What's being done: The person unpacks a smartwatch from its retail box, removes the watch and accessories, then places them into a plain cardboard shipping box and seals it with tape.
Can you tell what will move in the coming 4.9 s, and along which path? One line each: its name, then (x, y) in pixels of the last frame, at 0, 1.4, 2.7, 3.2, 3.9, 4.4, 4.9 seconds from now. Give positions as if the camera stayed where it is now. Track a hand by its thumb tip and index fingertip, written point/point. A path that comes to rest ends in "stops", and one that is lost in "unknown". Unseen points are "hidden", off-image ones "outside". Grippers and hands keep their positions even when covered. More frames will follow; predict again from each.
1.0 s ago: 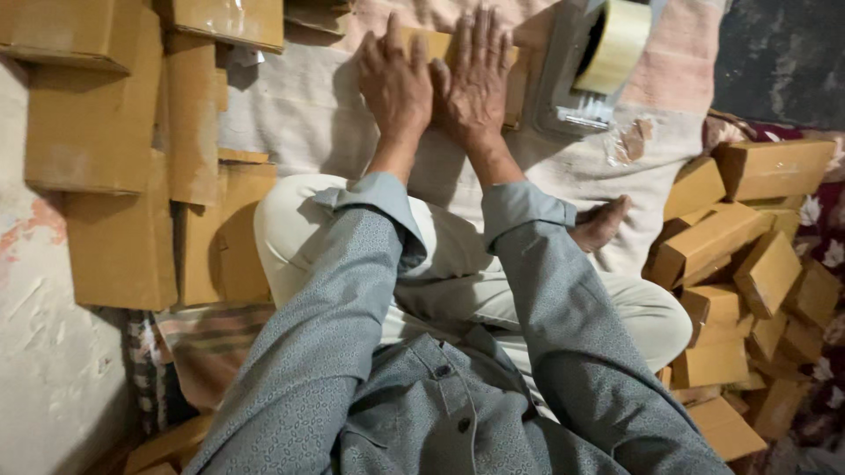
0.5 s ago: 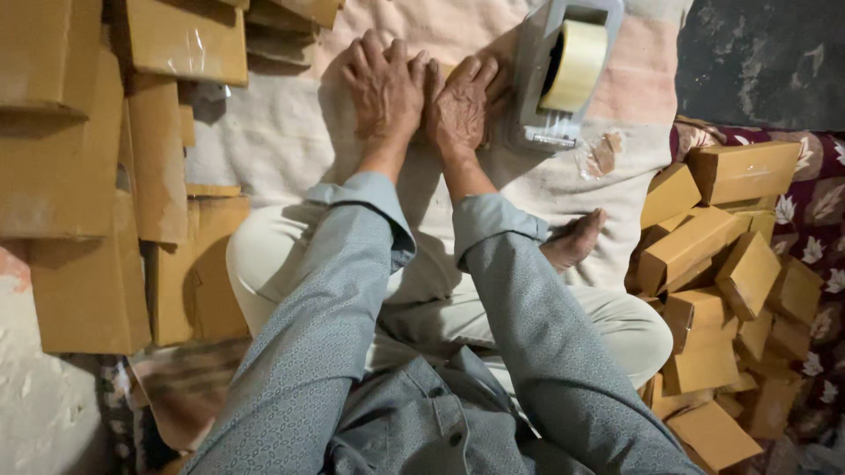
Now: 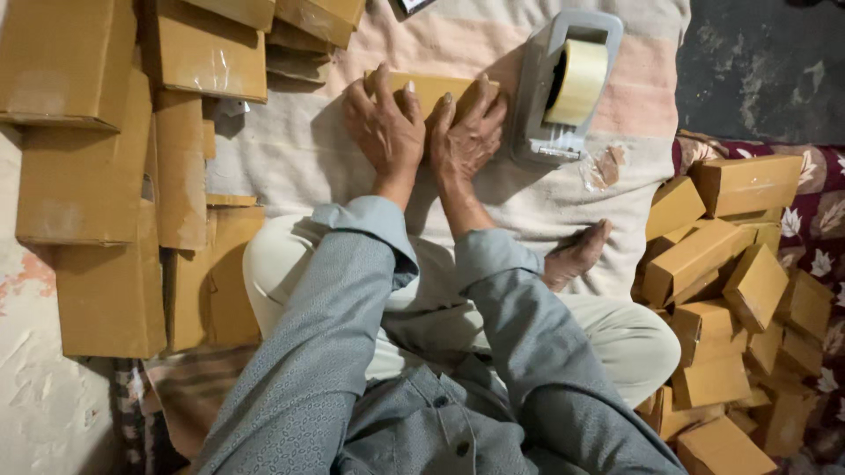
left hand: (412, 83)/(381, 60) (420, 96)/(393, 64) (419, 89)/(364, 63) stops
right hand: (449, 93)/(487, 70) (432, 104)/(478, 69) (428, 94)/(475, 64) (428, 91)/(470, 62) (442, 96)/(472, 65) (443, 94)/(474, 64) (434, 97)/(473, 66)

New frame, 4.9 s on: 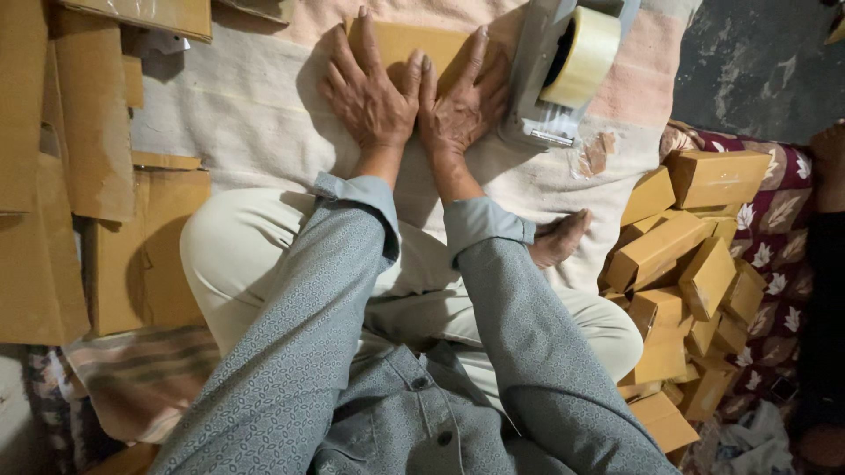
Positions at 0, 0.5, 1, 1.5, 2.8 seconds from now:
left hand: (407, 51)/(359, 10) (402, 50)/(363, 10) (410, 49)/(370, 8) (401, 48)/(369, 7) (392, 6)/(355, 4)
right hand: (435, 61)/(485, 30) (438, 60)/(485, 29) (434, 57)/(484, 27) (440, 56)/(487, 26) (461, 7)/(501, 12)

